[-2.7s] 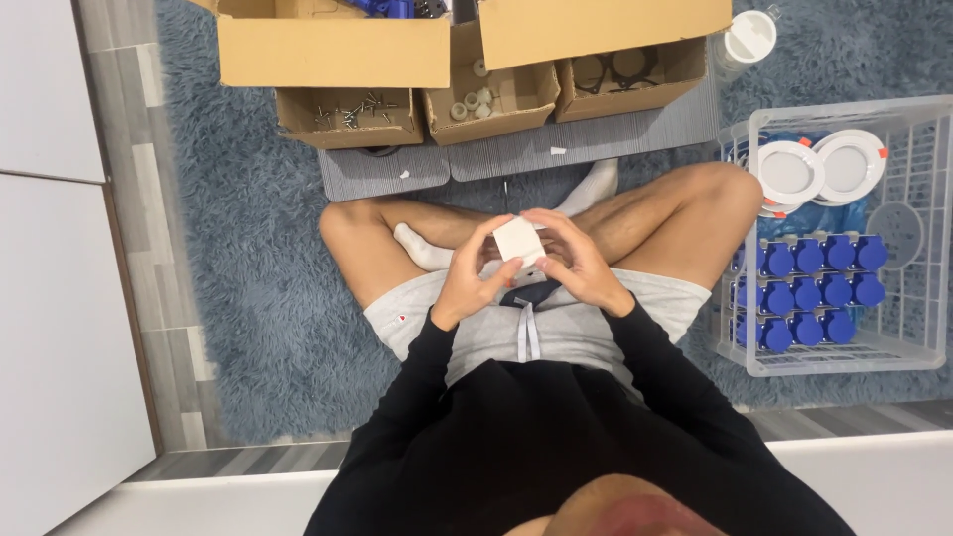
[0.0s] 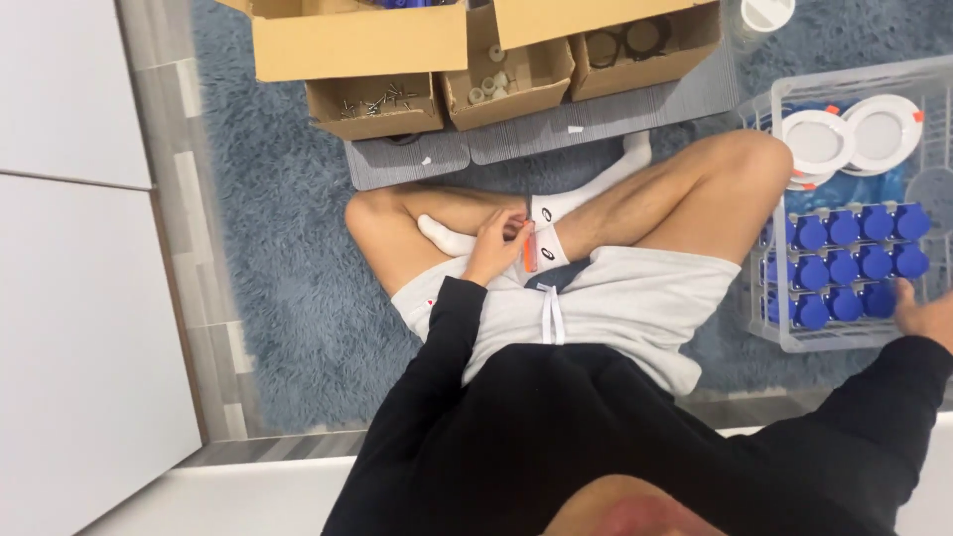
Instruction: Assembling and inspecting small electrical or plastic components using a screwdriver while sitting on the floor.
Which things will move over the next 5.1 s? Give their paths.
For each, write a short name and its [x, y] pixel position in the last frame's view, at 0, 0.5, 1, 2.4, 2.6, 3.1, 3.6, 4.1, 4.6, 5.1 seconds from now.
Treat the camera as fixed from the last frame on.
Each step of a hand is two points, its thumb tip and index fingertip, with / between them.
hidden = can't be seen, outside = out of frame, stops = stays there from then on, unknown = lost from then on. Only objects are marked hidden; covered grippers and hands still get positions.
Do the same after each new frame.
white socket with blue cap: [879, 301] [879, 301] [888, 308] [676, 154] [551, 139] [520, 130] [521, 134] stops
left hand: [530, 227]/[525, 215] [532, 234]/[528, 218] [544, 239]/[536, 219] [553, 181]/[547, 138] [534, 155]/[531, 113] [513, 144]/[515, 124] [521, 139]/[510, 126] [524, 135]/[505, 120] [509, 141]/[505, 122] [513, 145]/[530, 130]

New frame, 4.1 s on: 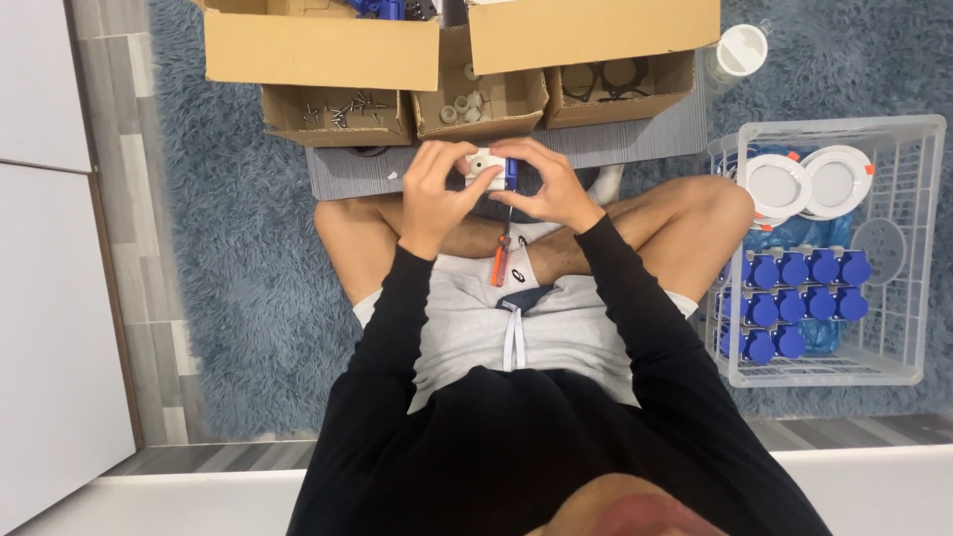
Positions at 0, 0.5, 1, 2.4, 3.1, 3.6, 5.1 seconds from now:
orange-handled screwdriver: [503, 247] [503, 247] [503, 247] [503, 247] [503, 247] [507, 247] [630, 202]
small white plastic ring: hidden hidden hidden [479, 119] [479, 147] [478, 164] [477, 166]
left hand: [496, 167]/[477, 152] [480, 173]/[477, 155] [484, 177]/[501, 164] [493, 127]/[484, 126] [511, 182]/[504, 159] [516, 185]/[509, 163] [513, 191]/[515, 155]
right hand: [492, 194]/[494, 153] [494, 194]/[494, 154] [492, 192]/[495, 154] [489, 197]/[491, 154] [509, 213]/[516, 161] [502, 292]/[500, 276] [697, 204]/[694, 196]

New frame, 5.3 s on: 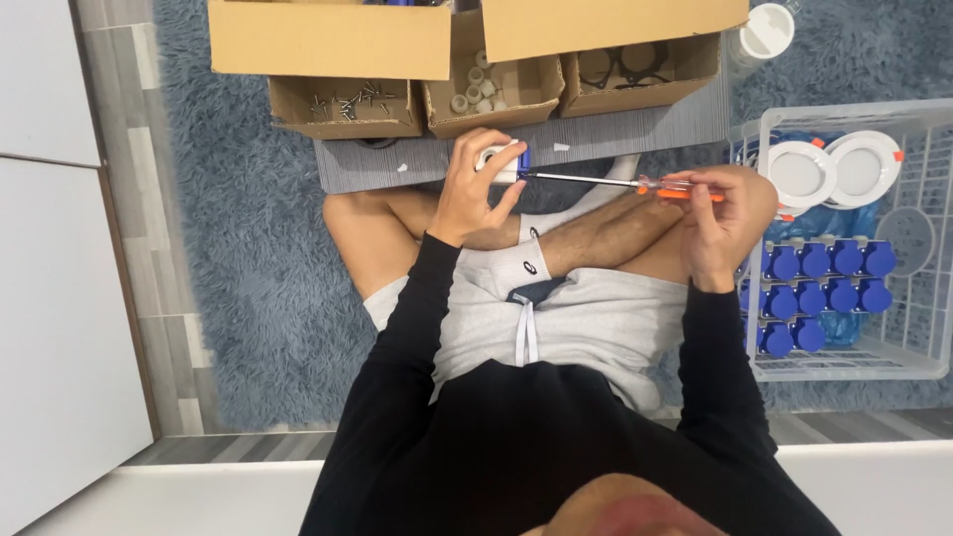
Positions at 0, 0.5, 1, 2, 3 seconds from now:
right hand: [704, 186]/[701, 176] [698, 184]/[694, 174] [690, 178]/[678, 174] [665, 191]/[655, 178] [662, 194]/[669, 172]

